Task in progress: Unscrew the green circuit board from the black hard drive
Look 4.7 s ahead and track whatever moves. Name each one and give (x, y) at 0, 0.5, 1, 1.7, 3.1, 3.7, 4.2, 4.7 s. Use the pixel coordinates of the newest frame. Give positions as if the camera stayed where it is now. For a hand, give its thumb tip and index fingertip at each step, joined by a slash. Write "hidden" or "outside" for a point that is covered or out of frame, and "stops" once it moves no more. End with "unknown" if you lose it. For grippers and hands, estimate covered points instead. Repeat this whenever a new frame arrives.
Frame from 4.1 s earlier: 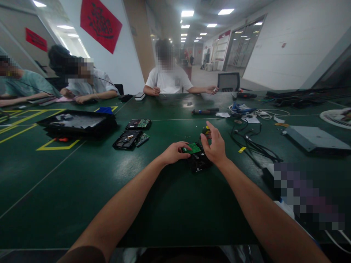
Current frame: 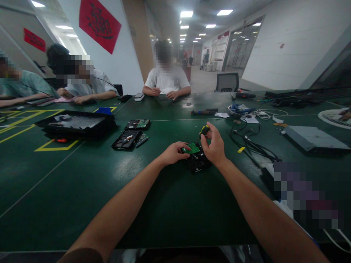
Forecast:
right hand: (202, 136)/(207, 122) (202, 136)/(207, 122) (203, 135)/(207, 123) (202, 136)/(206, 123) (206, 128)/(203, 130) (204, 130)/(202, 129) (211, 125)/(202, 127) (212, 125)/(203, 127)

